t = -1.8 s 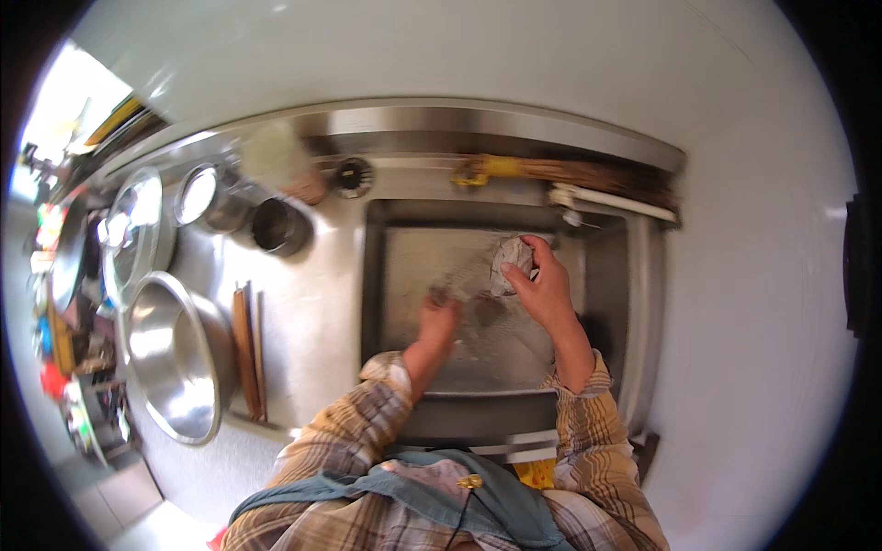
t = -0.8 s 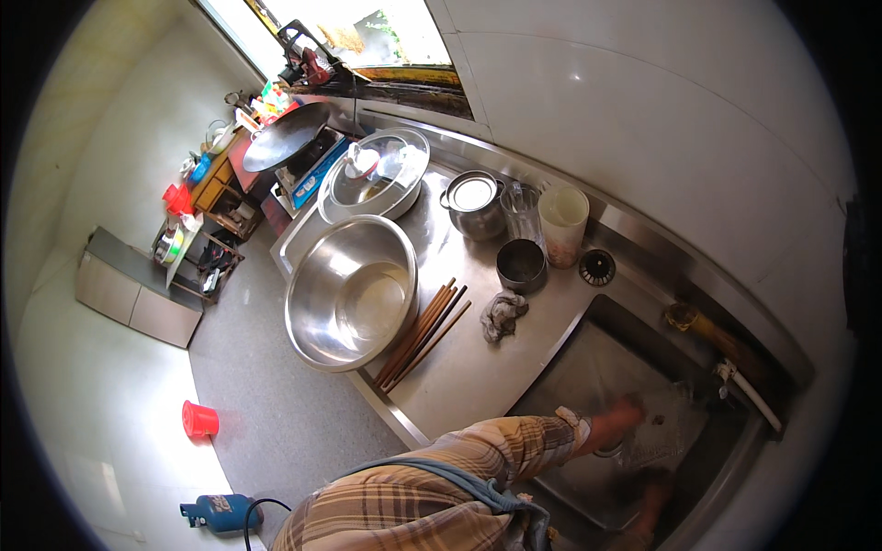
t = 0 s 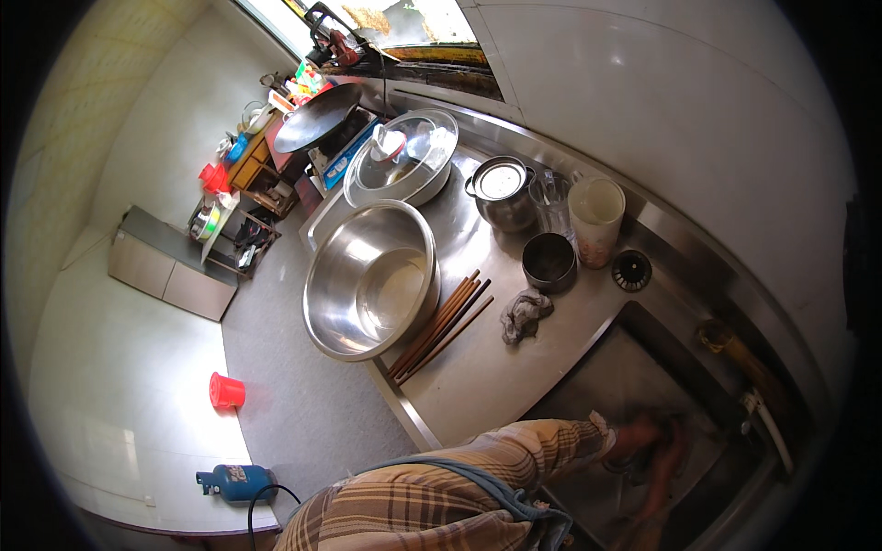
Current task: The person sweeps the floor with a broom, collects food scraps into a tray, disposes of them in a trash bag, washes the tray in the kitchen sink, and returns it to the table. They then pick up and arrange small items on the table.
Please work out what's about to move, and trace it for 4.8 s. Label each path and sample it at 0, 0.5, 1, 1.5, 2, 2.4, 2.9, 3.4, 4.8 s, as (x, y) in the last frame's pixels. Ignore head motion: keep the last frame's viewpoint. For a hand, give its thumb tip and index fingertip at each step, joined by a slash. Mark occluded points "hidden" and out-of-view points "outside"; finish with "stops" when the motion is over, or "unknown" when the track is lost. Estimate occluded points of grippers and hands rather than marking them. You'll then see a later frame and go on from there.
square clear glass tray: (661, 452) (677, 439) (677, 442) (683, 445) (687, 447) (657, 445) (649, 438) stops
steel wool scrubber: hidden hidden hidden hidden hidden hidden (655, 469) (652, 423) (622, 425)
left hand: (666, 427)/(671, 418) (658, 423)/(662, 407) (667, 415)/(668, 403) (669, 419)/(669, 405) (667, 420)/(662, 407) (647, 415)/(654, 405) (643, 412)/(640, 401) stops
right hand: (666, 437)/(676, 423) (658, 441)/(668, 434) (653, 443)/(659, 433) (676, 428)/(682, 422) (669, 428)/(671, 423) (654, 439)/(655, 430) (660, 433)/(668, 426) (657, 424)/(666, 418) (633, 421)/(640, 414)

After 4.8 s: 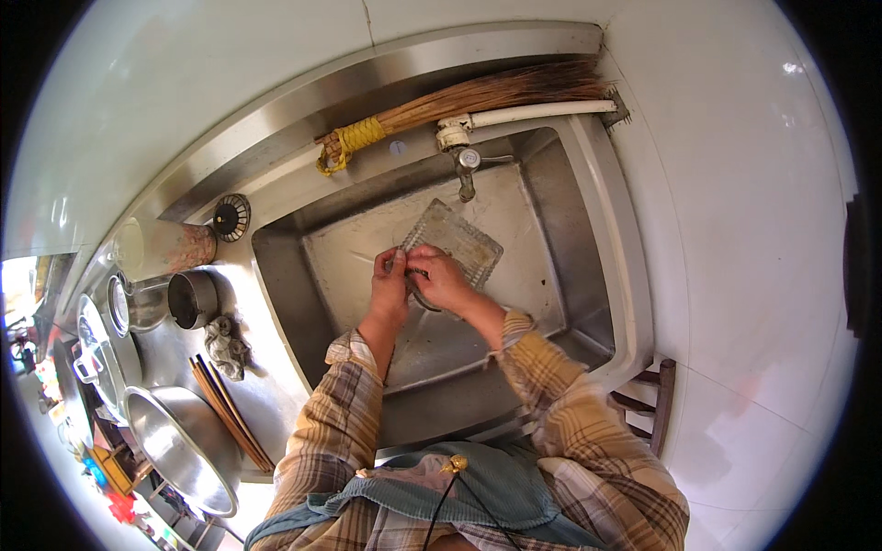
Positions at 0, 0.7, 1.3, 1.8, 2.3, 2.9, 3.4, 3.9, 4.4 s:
square clear glass tray: (452, 251) (441, 248) (448, 232) (450, 229) (443, 231) (450, 241) (476, 245) (455, 256) (440, 284)
steel wool scrubber: (418, 277) (472, 236) (453, 252) (447, 241) (440, 234) (506, 247) (538, 257) (510, 273) (546, 267)
left hand: (405, 256)/(400, 250) (409, 249)/(397, 229) (411, 241)/(399, 218) (412, 237)/(404, 211) (404, 242)/(393, 218) (405, 237)/(402, 232) (434, 245)/(434, 236) (409, 254)/(403, 244) (387, 300)/(391, 291)
right hand: (416, 268)/(413, 257) (478, 243)/(488, 214) (470, 260)/(467, 240) (458, 254)/(448, 247) (440, 242)/(440, 227) (504, 239)/(520, 217) (535, 243)/(540, 224) (509, 268)/(519, 233) (544, 262)/(554, 230)

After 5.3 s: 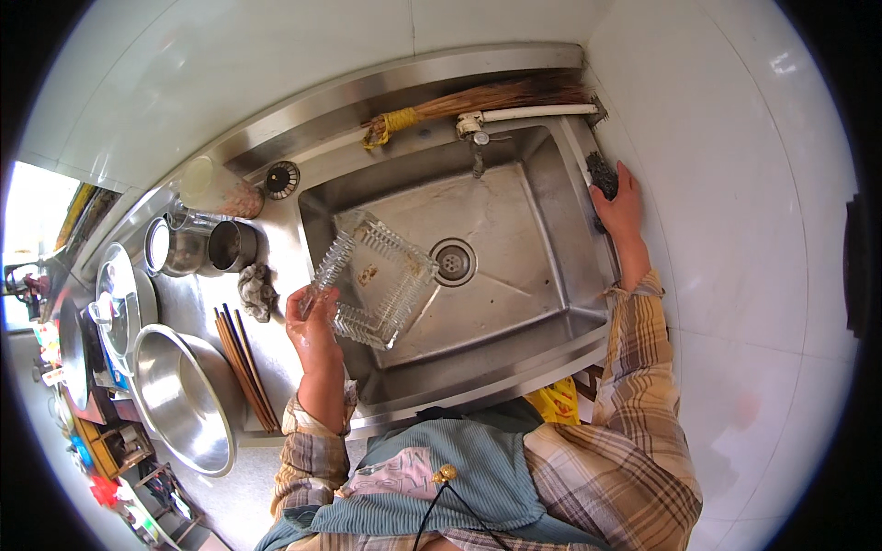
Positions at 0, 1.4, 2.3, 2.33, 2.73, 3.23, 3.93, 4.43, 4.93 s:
square clear glass tray: (375, 280) (368, 315) (446, 403) (429, 403) (334, 460) outside outside outside outside
steel wool scrubber: (601, 175) (600, 201) hidden hidden hidden hidden hidden hidden hidden
left hand: (324, 297)/(311, 288) (335, 322)/(326, 314) (395, 451)/(379, 452) (381, 448)/(363, 447) (291, 499)/(286, 475) outside outside outside outside
right hand: (597, 188)/(622, 161) (477, 249)/(483, 209) (450, 372)/(437, 345) (439, 375)/(423, 347) (366, 430)/(359, 408) outside outside outside outside

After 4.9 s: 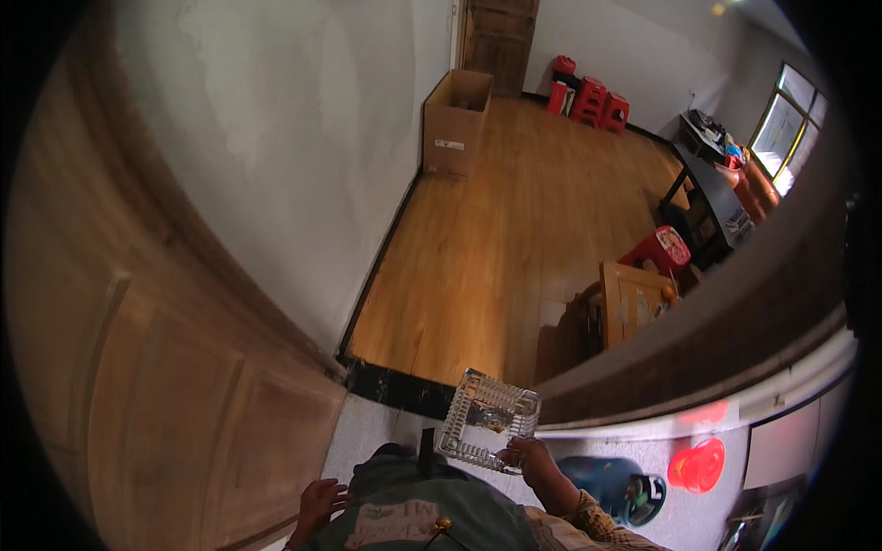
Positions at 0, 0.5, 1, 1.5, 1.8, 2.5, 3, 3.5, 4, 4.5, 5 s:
square clear glass tray: (488, 420) (546, 301) (572, 229) (576, 163) (580, 147) (556, 101) (552, 84) (525, 61) (487, 50) (456, 46) (431, 39)
left hand: (337, 483)/(336, 479) (390, 307)/(391, 311) (441, 218)/(443, 226) (467, 173)/(475, 179) (484, 152)/(487, 157) (495, 101)/(496, 106) (497, 84)/(499, 89) (496, 72)/(496, 76) (473, 61)/(475, 64) (448, 63)/(450, 65) (418, 57)/(421, 58)
right hand: (515, 439)/(509, 441) (561, 319)/(555, 321) (584, 238)/(579, 241) (588, 167)/(584, 169) (588, 149)/(585, 151) (565, 102)/(563, 103) (560, 84)/(558, 85) (533, 61)/(532, 62) (494, 48)/(494, 50) (462, 44)/(462, 46) (437, 38)/(438, 39)

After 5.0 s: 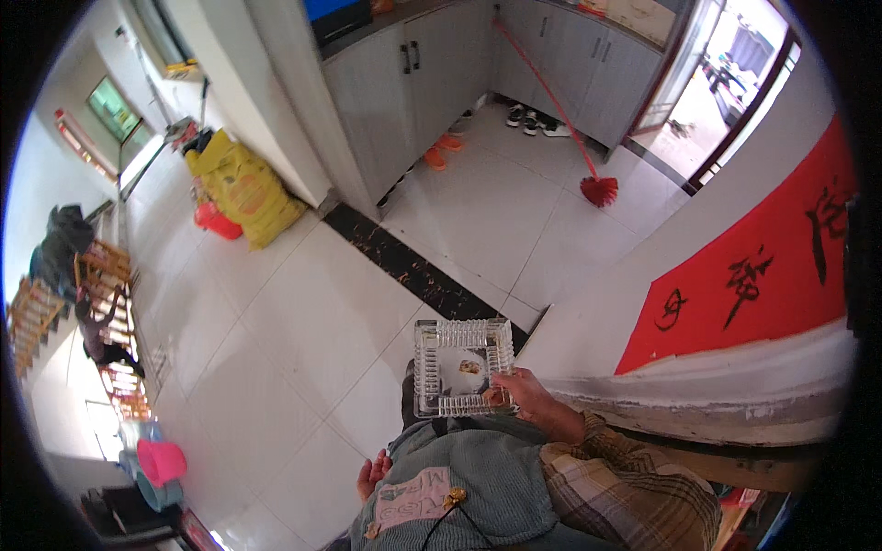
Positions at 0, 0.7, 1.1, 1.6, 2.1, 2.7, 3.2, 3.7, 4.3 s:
square clear glass tray: (464, 366) (527, 246) (571, 198) (633, 204) (670, 207) (702, 160) (712, 129) (717, 112) (741, 138)
left hand: (365, 462)/(380, 454) (382, 260)/(400, 269) (440, 166)/(456, 173) (534, 123)/(541, 128) (629, 120)/(634, 127) (657, 101)/(661, 108) (685, 89)/(687, 96) (690, 81)/(691, 85) (701, 77)/(702, 81)
right hand: (493, 373)/(490, 382) (545, 266)/(534, 272) (585, 212)/(577, 217) (640, 215)/(633, 218) (672, 215)/(667, 212) (706, 167)/(703, 166) (718, 135)/(714, 134) (722, 118)/(720, 118) (743, 140)/(741, 139)

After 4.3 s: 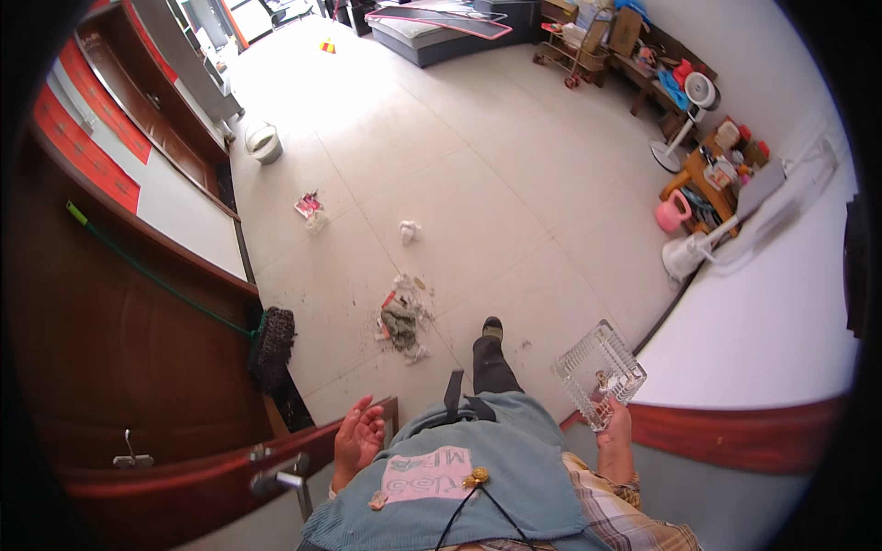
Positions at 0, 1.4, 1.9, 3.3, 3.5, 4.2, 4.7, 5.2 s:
square clear glass tray: (599, 373) (473, 76) (408, 39) (347, 11) (343, 9) (322, 1) outside outside
left hand: (356, 408)/(370, 396) (377, 84)/(383, 95) (342, 57)/(345, 64) (303, 14)/(305, 17) (298, 11)/(301, 14) (292, 4)/(294, 7) outside outside
right hand: (611, 392)/(604, 395) (486, 77)/(485, 80) (420, 35)/(420, 39) (353, 8)/(352, 10) (348, 6)/(347, 9) outside/(325, 1) outside outside

